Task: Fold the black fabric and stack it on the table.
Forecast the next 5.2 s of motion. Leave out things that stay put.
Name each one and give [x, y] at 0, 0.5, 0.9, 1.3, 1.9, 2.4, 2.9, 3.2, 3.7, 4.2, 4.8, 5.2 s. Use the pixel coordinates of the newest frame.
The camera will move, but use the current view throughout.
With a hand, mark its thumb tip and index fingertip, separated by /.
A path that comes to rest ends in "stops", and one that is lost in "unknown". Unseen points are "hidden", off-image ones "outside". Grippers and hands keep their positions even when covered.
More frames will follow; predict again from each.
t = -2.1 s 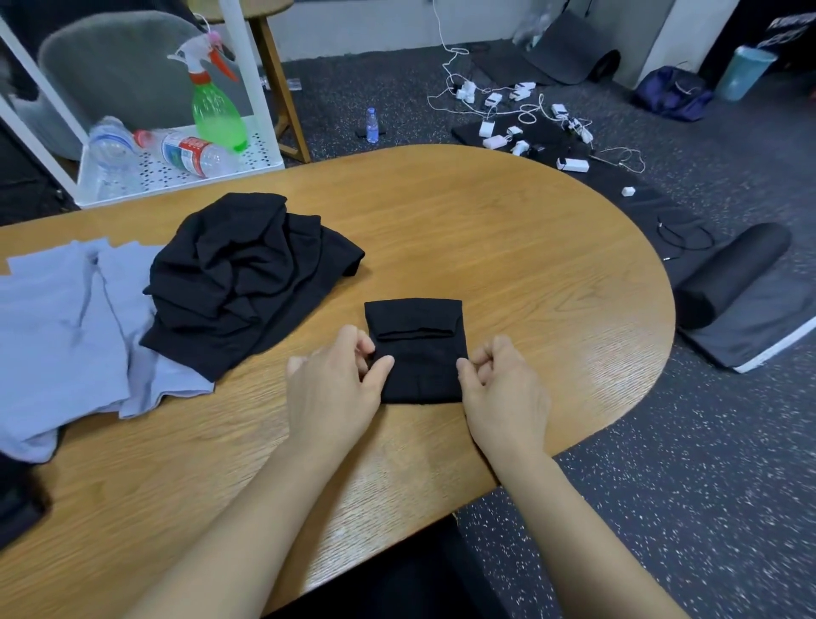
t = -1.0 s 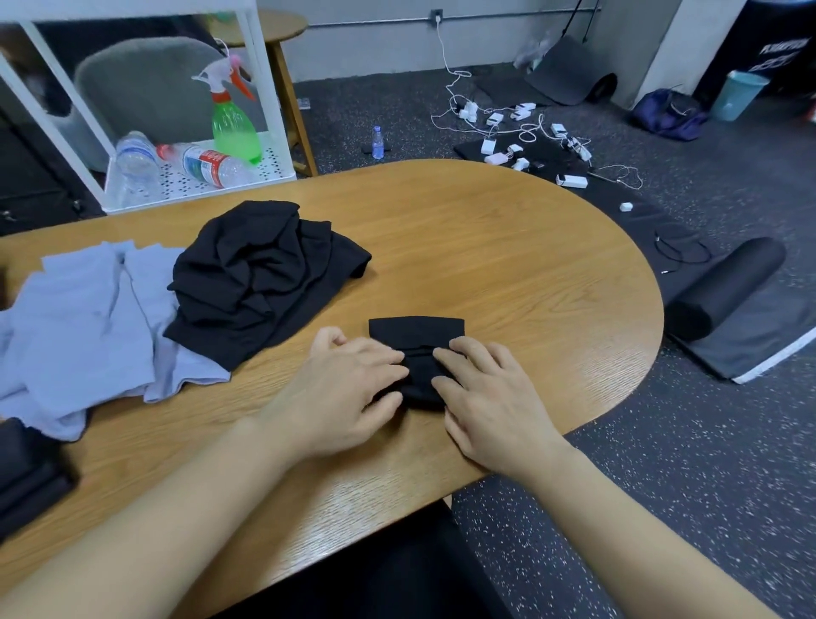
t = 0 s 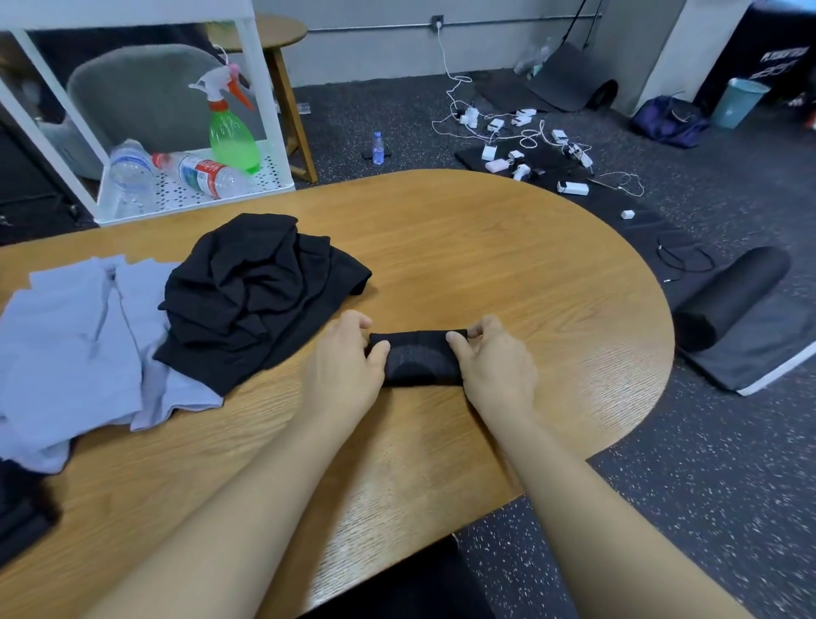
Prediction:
black fabric sleeve with gray patch: [418, 359] [425, 349] [423, 357] [435, 345] [468, 257] [471, 244] stops
black fabric sleeve with gray patch: hidden hidden hidden hidden hidden hidden [239, 259] [243, 260] [223, 243] [341, 383] [407, 419] [416, 404]
left hand: [381, 333]/[365, 316] [428, 367]/[419, 319] [414, 381]/[394, 330] [439, 381]/[419, 357] [458, 263]/[452, 249] [454, 252]/[448, 241] [211, 265]/[232, 244] [205, 246]/[214, 232] [179, 229]/[197, 205] [302, 349]/[334, 309] [386, 337]/[389, 301] [415, 365]/[391, 311]
right hand: [457, 324]/[474, 329] [430, 370]/[426, 324] [438, 371]/[448, 327] [467, 396]/[457, 366] [475, 298]/[479, 284] [474, 287]/[482, 273] [299, 249]/[301, 230] [273, 241]/[272, 225] [265, 218]/[260, 189] [423, 275]/[396, 256] [435, 330]/[435, 298] [417, 350]/[429, 303]

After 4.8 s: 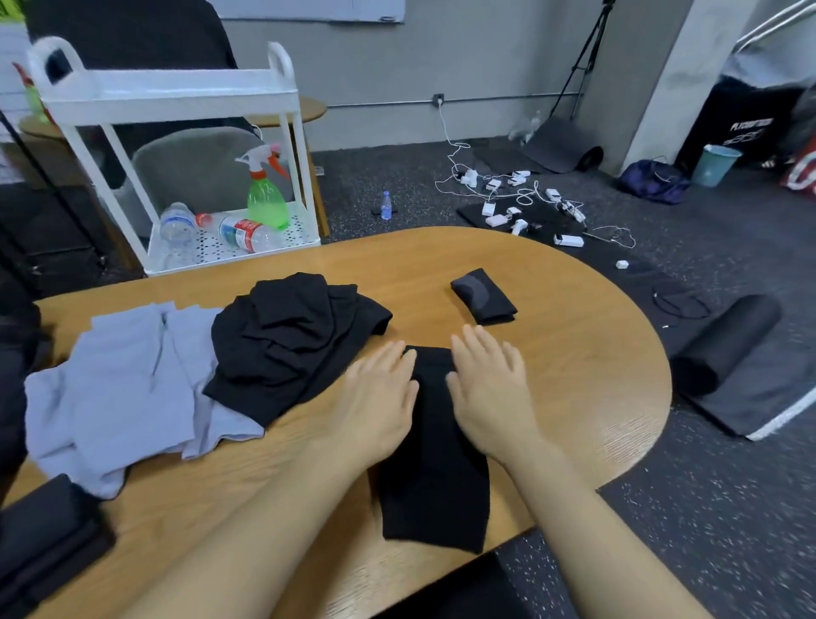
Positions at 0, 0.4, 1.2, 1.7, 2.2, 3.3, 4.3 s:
black fabric sleeve with gray patch: [432, 447] [439, 434] [431, 401] [434, 419] [432, 413] [433, 387] [456, 401]
left hand: [412, 373]/[412, 341] [437, 397]/[412, 350] [427, 450]/[430, 392] [408, 474]/[395, 408] [396, 479]/[412, 468] [384, 391]/[384, 398] [400, 413]/[393, 408]
right hand: [455, 366]/[453, 338] [440, 383]/[445, 344] [418, 438]/[433, 390] [475, 457]/[480, 402] [475, 522]/[451, 458] [486, 400]/[492, 402] [405, 486]/[422, 450]

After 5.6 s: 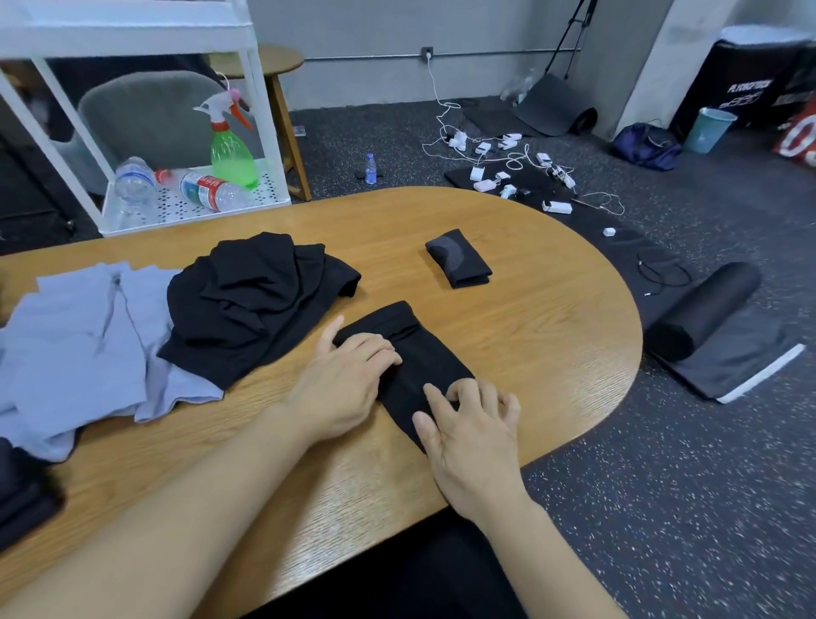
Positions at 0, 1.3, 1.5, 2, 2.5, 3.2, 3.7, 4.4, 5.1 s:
black fabric sleeve with gray patch: [412, 370] [402, 376] [402, 368] [400, 350] [402, 351] [401, 351] [401, 375] [402, 355] [395, 341]
left hand: [372, 371]/[398, 359] [377, 437]/[386, 411] [377, 392]/[389, 386] [376, 344]/[363, 364] [350, 349]/[339, 350] [374, 393]/[385, 367] [398, 428]/[401, 381] [367, 343]/[358, 344] [406, 356]/[389, 316]
right hand: [425, 409]/[434, 394] [445, 452]/[424, 386] [443, 422]/[425, 373] [433, 358]/[445, 372] [470, 354]/[467, 347] [419, 398]/[432, 366] [430, 409]/[430, 398] [425, 325]/[442, 335] [405, 378]/[398, 340]

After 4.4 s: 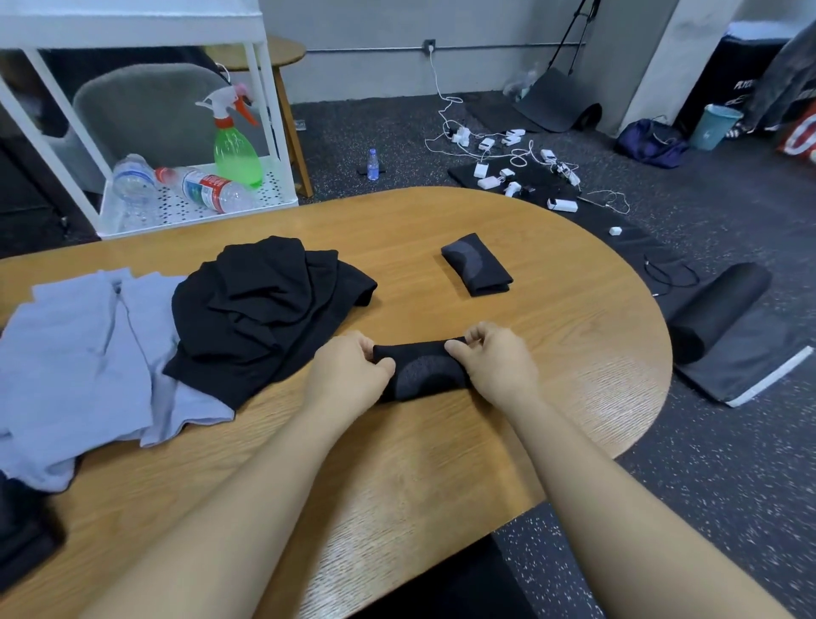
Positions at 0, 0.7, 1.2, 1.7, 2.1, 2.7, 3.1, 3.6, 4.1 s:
black fabric sleeve with gray patch: [422, 370] [418, 358] [416, 376] [435, 362] [440, 302] [436, 270] stops
black fabric sleeve with gray patch: hidden hidden hidden hidden hidden hidden hidden [265, 279] [262, 255]
left hand: [386, 358]/[376, 358] [433, 377]/[411, 330] [415, 406]/[390, 350] [446, 383]/[425, 343] [434, 291]/[433, 285] [432, 259]/[436, 256] [307, 276]/[311, 257] [231, 257]/[243, 257] [217, 230]/[233, 202]
right hand: [446, 338]/[464, 349] [428, 396]/[419, 353] [418, 400]/[430, 348] [465, 420]/[460, 388] [445, 361]/[446, 341] [442, 316]/[447, 299] [383, 309]/[386, 290] [285, 262]/[289, 270] [296, 256]/[295, 221]

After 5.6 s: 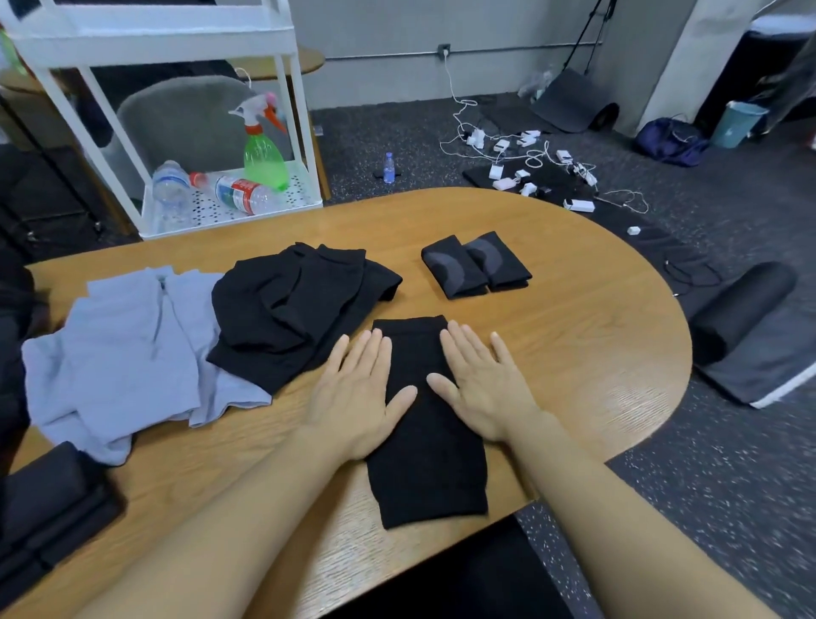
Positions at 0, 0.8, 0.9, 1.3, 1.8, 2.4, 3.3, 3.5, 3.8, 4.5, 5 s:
black fabric sleeve with gray patch: [425, 421] [417, 419] [418, 421] [429, 423] [427, 405] [423, 389] [430, 385] [440, 387] [449, 387] [441, 368] [457, 375]
left hand: [412, 383]/[386, 332] [409, 459]/[398, 388] [406, 460]/[393, 390] [408, 474]/[407, 426] [405, 454]/[409, 461] [393, 399]/[384, 410] [428, 454]/[401, 395] [403, 416]/[391, 374] [400, 411]/[392, 368] [479, 402]/[447, 368] [447, 409]/[432, 376]
right hand: [434, 374]/[444, 326] [423, 475]/[430, 407] [440, 476]/[442, 402] [475, 452]/[466, 393] [467, 479]/[454, 431] [463, 400]/[478, 423] [446, 465]/[452, 423] [419, 487]/[430, 439] [413, 478]/[420, 435] [487, 372]/[475, 349] [473, 417]/[495, 396]

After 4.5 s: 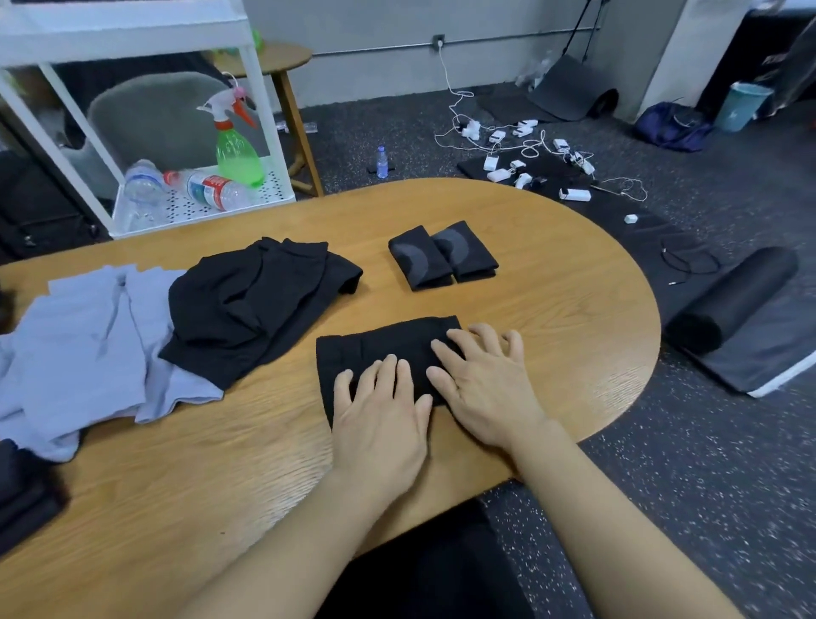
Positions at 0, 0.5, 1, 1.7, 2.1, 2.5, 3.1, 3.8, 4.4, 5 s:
black fabric sleeve with gray patch: [393, 360] [411, 367] [390, 373] [386, 392] [381, 377] [383, 365] [387, 359] [386, 359] [391, 362] [390, 382]
left hand: [426, 394]/[403, 361] [396, 402]/[390, 369] [402, 414]/[393, 403] [360, 477]/[369, 443] [352, 412]/[363, 410] [358, 361]/[349, 385] [367, 362]/[334, 376] [384, 425]/[381, 358] [331, 407]/[341, 402] [376, 424]/[386, 400]
right hand: [435, 363]/[434, 340] [424, 410]/[453, 388] [439, 381]/[445, 374] [424, 465]/[432, 434] [423, 427]/[415, 399] [423, 366]/[444, 395] [422, 358]/[447, 369] [394, 417]/[399, 357] [412, 412]/[426, 392] [431, 409]/[428, 405]

